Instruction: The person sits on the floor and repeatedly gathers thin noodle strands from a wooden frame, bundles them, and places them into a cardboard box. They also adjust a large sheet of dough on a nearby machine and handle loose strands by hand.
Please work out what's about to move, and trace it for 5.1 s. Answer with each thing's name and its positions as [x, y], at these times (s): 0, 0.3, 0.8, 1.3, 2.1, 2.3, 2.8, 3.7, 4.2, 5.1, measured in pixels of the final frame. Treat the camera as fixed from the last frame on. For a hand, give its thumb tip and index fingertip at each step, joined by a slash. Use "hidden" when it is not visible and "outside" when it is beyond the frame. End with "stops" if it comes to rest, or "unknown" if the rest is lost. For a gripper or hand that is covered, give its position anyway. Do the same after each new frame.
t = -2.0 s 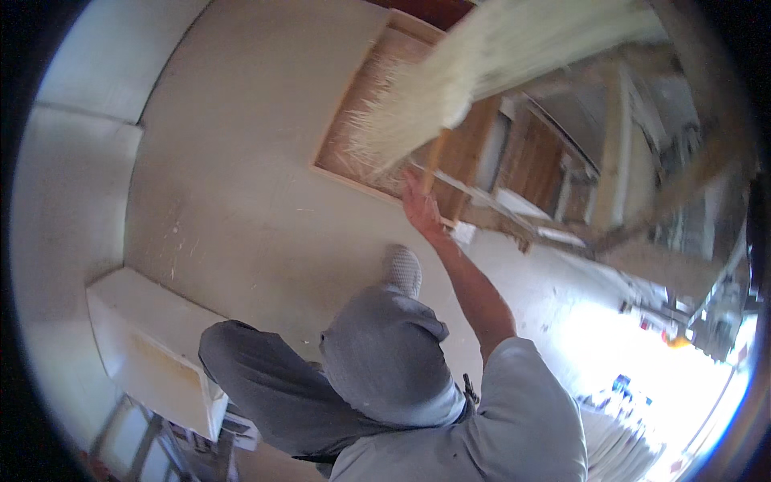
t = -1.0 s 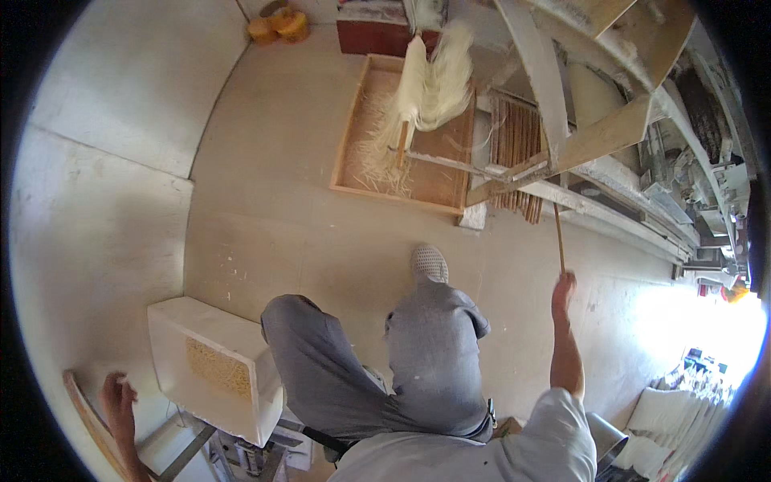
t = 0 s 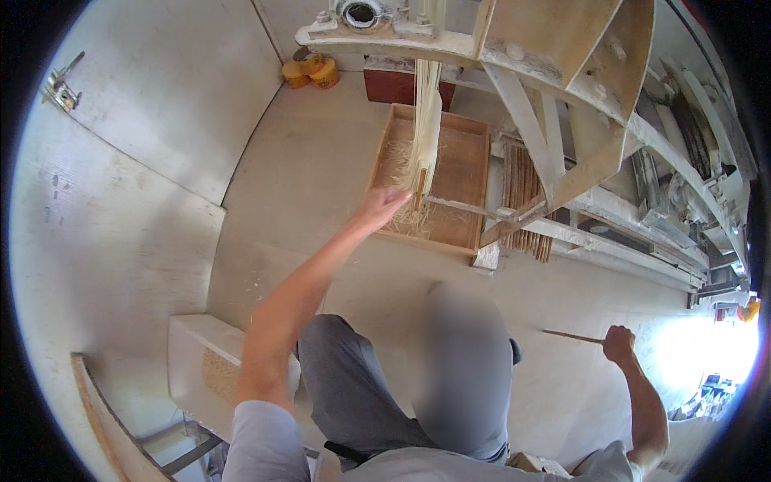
wooden rod: [425, 157] [431, 145] [423, 113] [396, 178] [366, 201] [345, 208] [336, 221] [351, 213] [365, 197] [381, 163]
bunch of noodle strands: [423, 142] [429, 132] [424, 123] [396, 183] [383, 199] [367, 206] [367, 211] [374, 204] [385, 197] [392, 175]
wooden rod: [578, 337] [577, 345] [556, 379] [504, 311] [404, 146] [389, 147] [383, 127] [429, 158] [428, 151] [425, 138]
bunch of noodle strands: hidden hidden hidden [406, 88] [406, 88] [393, 96] [407, 117] [422, 126] [423, 120] [423, 120]
left hand: [407, 197]/[401, 204] [438, 170]/[436, 181] [413, 151]/[406, 155] [388, 222]/[384, 225] [365, 249]/[356, 251] [362, 262]/[358, 256] [354, 279]/[353, 269] [361, 275]/[359, 266] [364, 244]/[355, 248] [362, 199]/[368, 218]
right hand: [605, 339]/[609, 337] [601, 361]/[609, 361] [569, 417]/[569, 427] [522, 379]/[520, 385] [399, 150]/[399, 162] [387, 153]/[389, 165] [380, 160]/[380, 175] [424, 171]/[427, 183] [348, 112]/[357, 86] [454, 250]/[455, 241]

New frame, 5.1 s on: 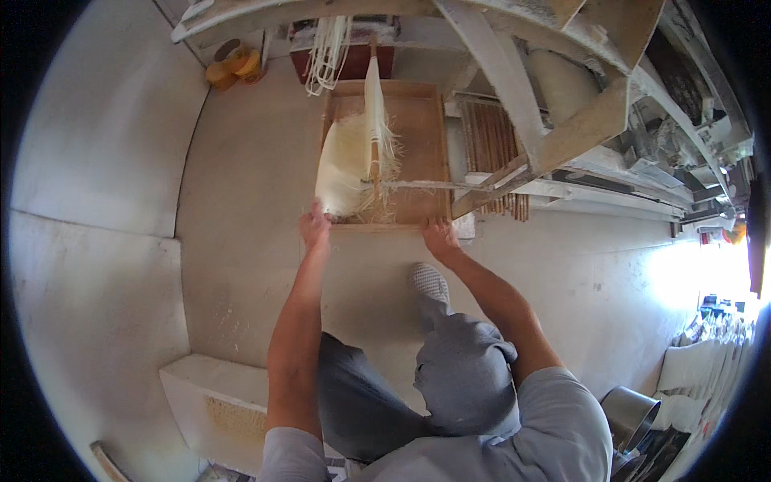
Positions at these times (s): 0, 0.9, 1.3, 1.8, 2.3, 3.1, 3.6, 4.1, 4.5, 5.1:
wooden rod: [325, 163] [307, 122] [268, 164] [268, 193] [211, 226] hidden hidden hidden outside [502, 455]
bunch of noodle strands: [342, 169] [319, 146] [307, 189] [309, 210] [299, 233] [459, 464] outside outside [547, 468] [509, 434]
left hand: [316, 200]/[326, 220] [300, 185]/[314, 212] [275, 260]/[298, 275] [273, 281]/[295, 292] [248, 333]/[278, 342] unknown
right hand: [427, 231]/[427, 221] [367, 258]/[362, 245] [327, 178]/[317, 181] [326, 177]/[317, 181] [278, 136]/[271, 149] unknown

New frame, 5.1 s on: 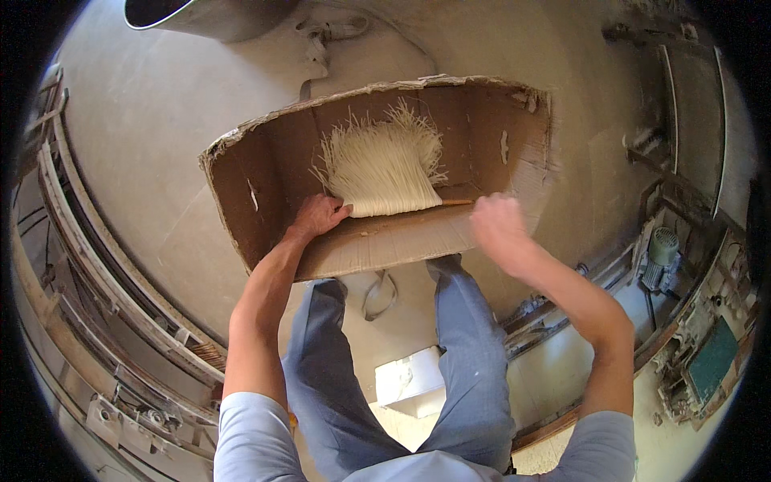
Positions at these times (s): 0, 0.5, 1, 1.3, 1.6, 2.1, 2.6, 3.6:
wooden rod: [404, 206] [384, 200] hidden hidden hidden hidden hidden hidden
cardboard box: [379, 175] [381, 176] [367, 138] stops
left hand: [349, 208]/[334, 212] [325, 217]/[315, 212] [302, 414]/[311, 411] [363, 438]/[368, 435] [331, 438]/[335, 433] [254, 438]/[255, 435] [195, 400]/[200, 395] unknown
right hand: [489, 225]/[491, 215] [531, 218]/[517, 220] [531, 325]/[532, 330] [560, 283]/[553, 293] [480, 344]/[477, 350] [396, 408]/[400, 401] [152, 283]/[169, 293] unknown

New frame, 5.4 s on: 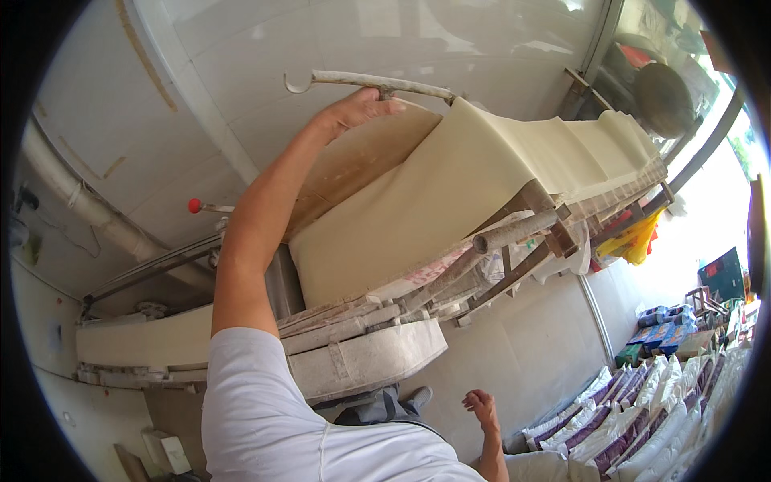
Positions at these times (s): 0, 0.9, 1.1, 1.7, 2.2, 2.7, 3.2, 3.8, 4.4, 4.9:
long dough sheet: [464, 169] [500, 153] [501, 145] [499, 155] stops
left hand: [404, 106]/[394, 105] [297, 115]/[306, 121] [262, 232]/[280, 236] [242, 427]/[240, 416] [288, 448]/[290, 448] [330, 437]/[332, 441] [341, 439]/[341, 441] [368, 452]/[367, 453] [388, 454]/[387, 454] [383, 461]/[379, 457]
right hand: [472, 395]/[466, 398] [546, 205]/[535, 190] [549, 189]/[545, 177] [541, 266]/[531, 264] [477, 364]/[474, 367] [488, 403]/[486, 405] [482, 399]/[479, 401] [489, 374]/[487, 378] [488, 360]/[487, 363] [500, 372]/[499, 375]

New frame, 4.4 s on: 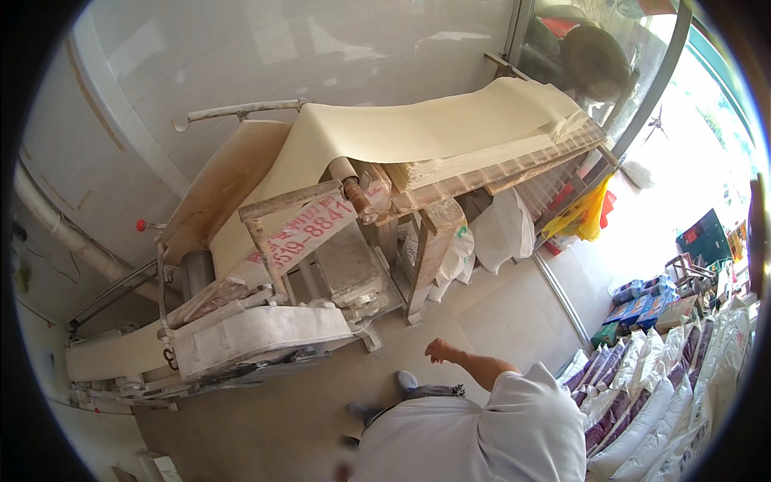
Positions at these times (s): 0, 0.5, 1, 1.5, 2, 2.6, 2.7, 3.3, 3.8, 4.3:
long dough sheet: [404, 130] [404, 130] [404, 130] [404, 130] [404, 130] [457, 154] [448, 156] [459, 152] [466, 154] [471, 152]
left hand: [337, 452]/[337, 452] [332, 458]/[329, 455] [336, 440]/[339, 440] [394, 396]/[396, 399] [532, 223]/[531, 219] [584, 161]/[583, 160] [587, 152]/[585, 153] [577, 126]/[580, 128] [586, 117]/[584, 117] [587, 122]/[584, 122]
right hand: [427, 353]/[426, 357] [443, 365]/[443, 368] [446, 357]/[444, 361] [565, 222]/[562, 224] [591, 140]/[591, 141] [552, 83]/[543, 85] [540, 81]/[532, 86] [538, 91]/[538, 97] [542, 89]/[538, 94] [554, 89]/[556, 94]

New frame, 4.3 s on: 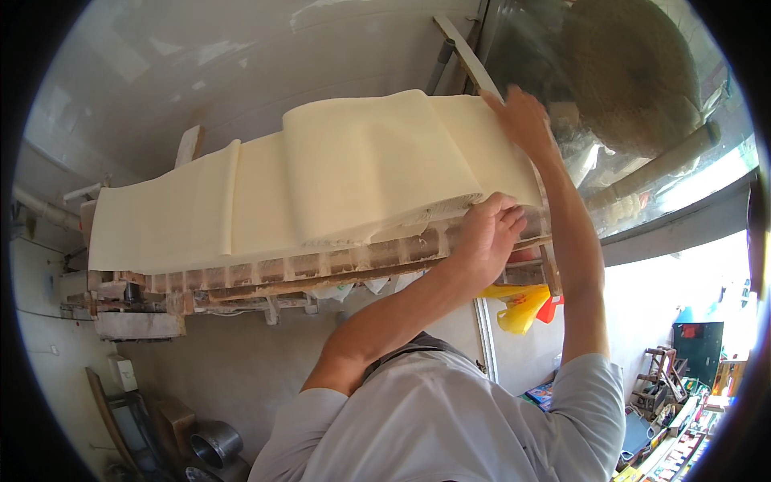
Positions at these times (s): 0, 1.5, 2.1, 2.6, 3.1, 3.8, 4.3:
long dough sheet: [331, 181] [181, 185] stops
left hand: [509, 203]/[512, 196] [306, 355]/[312, 358] [278, 431]/[277, 430] [258, 436]/[261, 439] [260, 448]/[261, 450] [185, 393]/[185, 390] [204, 401]/[203, 398]
right hand: [488, 99]/[504, 108] [539, 181]/[535, 184] [383, 340]/[387, 342] [295, 336]/[301, 337] [219, 354]/[223, 355] [149, 275]/[155, 276] [166, 292]/[171, 297]

